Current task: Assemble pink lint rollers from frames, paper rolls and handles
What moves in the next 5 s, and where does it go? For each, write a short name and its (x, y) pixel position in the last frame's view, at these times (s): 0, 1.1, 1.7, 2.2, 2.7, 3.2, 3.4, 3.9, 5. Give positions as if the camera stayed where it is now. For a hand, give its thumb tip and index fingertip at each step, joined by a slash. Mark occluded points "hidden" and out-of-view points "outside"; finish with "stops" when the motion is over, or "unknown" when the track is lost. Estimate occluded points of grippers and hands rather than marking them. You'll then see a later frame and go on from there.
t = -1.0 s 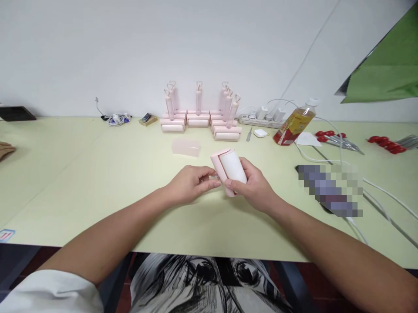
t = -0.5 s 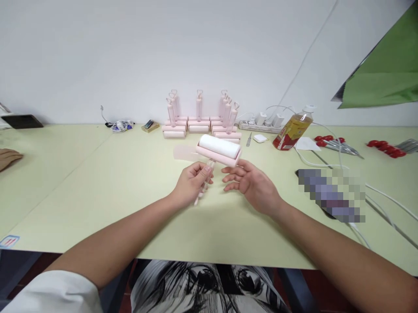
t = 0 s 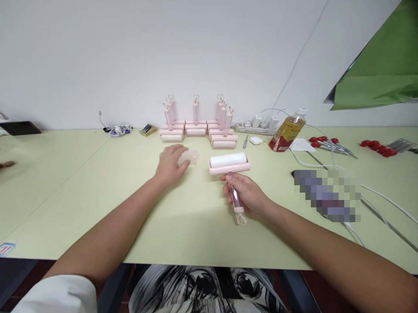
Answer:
pink lint roller: (230, 167) (215, 180) (216, 181) (214, 180) (225, 174) (199, 148) (197, 135) stops
translucent pink roller cover: (188, 157) (203, 164) (208, 171) (207, 171) (218, 167) hidden hidden hidden hidden
pink lint roller frame: (221, 133) (221, 133) (221, 133) (221, 133) (221, 133) (221, 133) (221, 133) hidden (211, 162)
pink lint roller frame with handle: (224, 138) (224, 138) (224, 138) (224, 138) (224, 138) (224, 138) (224, 138) (227, 135) (229, 173)
translucent pink roller cover: (224, 144) (224, 144) (224, 144) (224, 144) (224, 144) (224, 144) (224, 144) (227, 142) (229, 181)
left hand: (189, 161)/(189, 151) (201, 168)/(204, 162) (204, 177)/(210, 169) (199, 168)/(203, 157) (219, 201)/(228, 177) (198, 143)/(196, 139) (195, 129)/(194, 127) (226, 130)/(221, 125) (198, 170)/(199, 166)
right hand: (225, 175)/(222, 180) (214, 193)/(220, 199) (215, 191)/(223, 200) (215, 193)/(222, 201) (221, 179)/(220, 194) (216, 185)/(207, 192) (215, 188)/(207, 194) (212, 193)/(206, 196) (231, 167)/(231, 165)

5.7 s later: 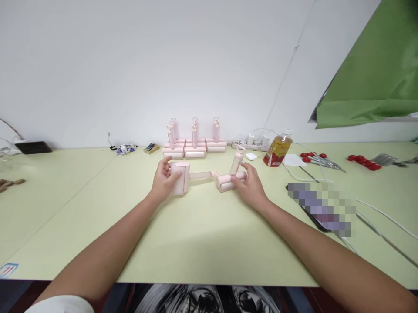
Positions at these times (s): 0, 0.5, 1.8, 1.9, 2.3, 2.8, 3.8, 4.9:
pink lint roller frame: (185, 178) (195, 188) (212, 189) (216, 186) (207, 197) (208, 213) (211, 213) (213, 211)
translucent pink roller cover: (178, 178) (184, 186) (179, 182) (179, 182) (169, 180) stops
white paper roll: hidden (191, 187) (205, 188) (208, 184) (200, 195) (208, 199) (204, 187) (208, 188)
translucent pink roller handle: (200, 176) (210, 188) (222, 190) (225, 187) (220, 198) (221, 238) (224, 249) (224, 249)
pink handle cap with loop: (214, 174) hidden hidden hidden hidden (232, 263) (234, 282) (234, 282)
pink lint roller frame with handle: (231, 178) (236, 171) stops
translucent pink roller cover: (229, 186) hidden hidden hidden (240, 177) stops
left hand: (180, 171)/(172, 158) (186, 170)/(185, 168) (182, 185)/(184, 175) (182, 185)/(184, 174) (198, 184)/(196, 175) (214, 209)/(219, 197) (207, 190)/(203, 185) (202, 187)/(191, 177)
right hand: (235, 176)/(239, 165) (224, 193)/(220, 178) (228, 193)/(225, 189) (230, 190)/(227, 186) (224, 202)/(222, 199) (219, 203)/(219, 193) (221, 199)/(223, 194) (225, 196)/(220, 186)

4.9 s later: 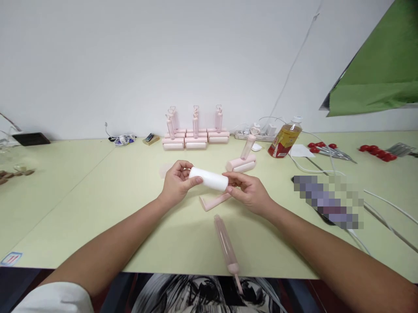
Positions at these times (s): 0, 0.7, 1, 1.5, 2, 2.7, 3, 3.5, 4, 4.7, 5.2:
pink lint roller frame: (215, 203) (215, 203) (215, 202) (218, 200) (215, 201) (205, 188) (189, 184) (178, 181) (180, 181) (175, 180) (175, 180)
white paper roll: (209, 179) (210, 180) (208, 183) (188, 167) (151, 162) stops
translucent pink roller handle: (225, 241) (225, 241) (225, 241) (225, 241) (225, 241) (225, 241) (225, 241) (228, 241) (210, 192) (201, 208) (163, 203)
round pink end cap: (191, 174) (190, 177) (189, 177) (179, 191) stops
round pink end cap: (228, 184) (226, 181) (224, 184) (212, 179) (212, 179) (212, 179) (212, 179) (212, 179) (212, 179) (200, 194) (168, 187)
left hand: (203, 178)/(191, 168) (206, 180)/(191, 173) (202, 182)/(188, 176) (180, 158)/(169, 152) (155, 151)/(145, 149) (195, 178)/(191, 183) (175, 183)/(173, 185) (172, 190)/(168, 191) (181, 186)/(170, 190) (148, 169)/(134, 155) (153, 162)/(144, 151)
right hand: (226, 188)/(222, 177) (223, 185)/(221, 174) (221, 190)/(219, 176) (228, 185)/(223, 179) (227, 188)/(221, 182) (222, 192)/(221, 188) (202, 195)/(200, 192) (225, 238)/(224, 221) (214, 197)/(210, 193) (204, 212)/(206, 212) (164, 207)/(170, 203)

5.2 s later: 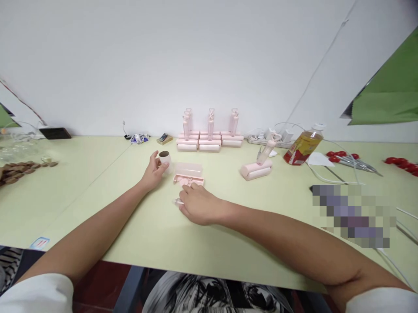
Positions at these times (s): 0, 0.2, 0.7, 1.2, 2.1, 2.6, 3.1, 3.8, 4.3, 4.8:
pink lint roller frame: (189, 180) (187, 178) (196, 175) (199, 174) (202, 177) stops
translucent pink roller cover: (188, 169) (188, 169) (198, 165) stops
white paper roll: (165, 161) (170, 163) (180, 163) (183, 163) (182, 159) stops
translucent pink roller handle: (178, 203) (194, 195) (202, 186) (206, 186) (224, 196) (221, 203) (187, 168) (170, 169) (184, 167) (182, 167)
pink handle cap with loop: hidden hidden hidden hidden hidden (232, 199) (238, 188) (223, 191) (199, 162) (199, 162)
round pink end cap: (195, 192) (195, 192) (188, 182) (191, 182) stops
round pink end cap: (186, 187) (191, 187) (196, 187) stops
left hand: (168, 162)/(159, 150) (176, 171)/(170, 154) (186, 169)/(178, 157) (193, 187)/(174, 156) (220, 197)/(221, 192) (227, 207)/(221, 203) (193, 172)/(193, 162) (176, 168)/(167, 161) (185, 174)/(179, 169) (183, 176)/(179, 172)
right hand: (179, 206)/(184, 203) (194, 200)/(197, 196) (200, 188)/(202, 184) (206, 188)/(207, 186) (232, 198)/(225, 197) (223, 198)/(234, 215) (232, 187)/(242, 200) (222, 191)/(226, 201) (200, 160)/(199, 168) (199, 161)/(199, 165)

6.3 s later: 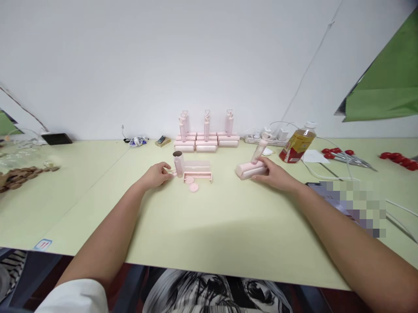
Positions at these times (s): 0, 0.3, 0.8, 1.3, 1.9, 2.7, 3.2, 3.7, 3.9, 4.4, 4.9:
round pink end cap: (194, 187) (194, 187) hidden hidden (203, 184) stops
pink lint roller frame with handle: (251, 167) (249, 168) (244, 169) (223, 183) (179, 156) (202, 168) (234, 173) (223, 192) (227, 194) (219, 190) (230, 189)
translucent pink roller cover: (253, 173) (248, 175) (245, 176) (233, 187) (225, 175) (229, 166) stops
white paper roll: hidden hidden hidden hidden (190, 154) (213, 167) (244, 169) (229, 181) (232, 182) (227, 178) (244, 169)
left hand: (173, 176)/(169, 173) (191, 188)/(191, 189) (209, 182)/(207, 187) (225, 188)/(223, 188) (181, 160)/(182, 164) (208, 175)/(206, 176) (202, 176)/(201, 165) (217, 177)/(214, 167) (223, 181)/(220, 170) (219, 176)/(212, 169) (223, 168)/(223, 167)
right hand: (252, 176)/(252, 162) (251, 177)/(254, 164) (249, 176)/(252, 165) (235, 180)/(236, 166) (234, 180)/(225, 169) (218, 169)/(213, 164) (242, 172)/(241, 176) (227, 189)/(223, 182) (231, 189)/(225, 181) (226, 183)/(223, 177) (241, 172)/(241, 168)

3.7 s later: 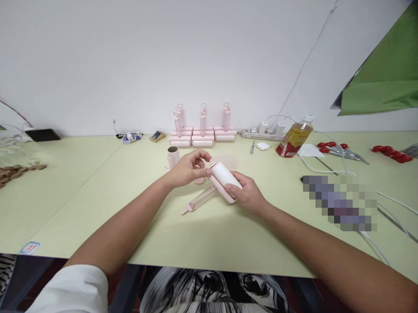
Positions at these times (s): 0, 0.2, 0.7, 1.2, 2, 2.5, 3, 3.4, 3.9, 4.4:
pink lint roller frame with handle: (221, 188) (225, 191) (216, 187) (228, 185) (209, 208) stops
white paper roll: (226, 177) (229, 178) (224, 174) (242, 164) (229, 178) (228, 178) (219, 175) (220, 179) (222, 178) (249, 159)
round pink end cap: hidden hidden hidden hidden (213, 179) (212, 179) (202, 171) (200, 172) (202, 172) hidden
left hand: (214, 173)/(211, 162) (220, 177)/(217, 166) (216, 172)/(209, 165) (221, 163)/(221, 162) (214, 182)/(215, 171) (210, 183)/(215, 175) (203, 172)/(205, 166) (208, 174)/(200, 167) (214, 169)/(205, 167) (223, 179)/(223, 176)
right hand: (224, 184)/(220, 177) (228, 185)/(222, 176) (223, 179)/(220, 172) (239, 167)/(239, 163) (233, 185)/(225, 172) (230, 185)/(224, 171) (235, 181)/(226, 173) (231, 185)/(224, 176) (227, 190)/(219, 175) (242, 167)/(249, 163)

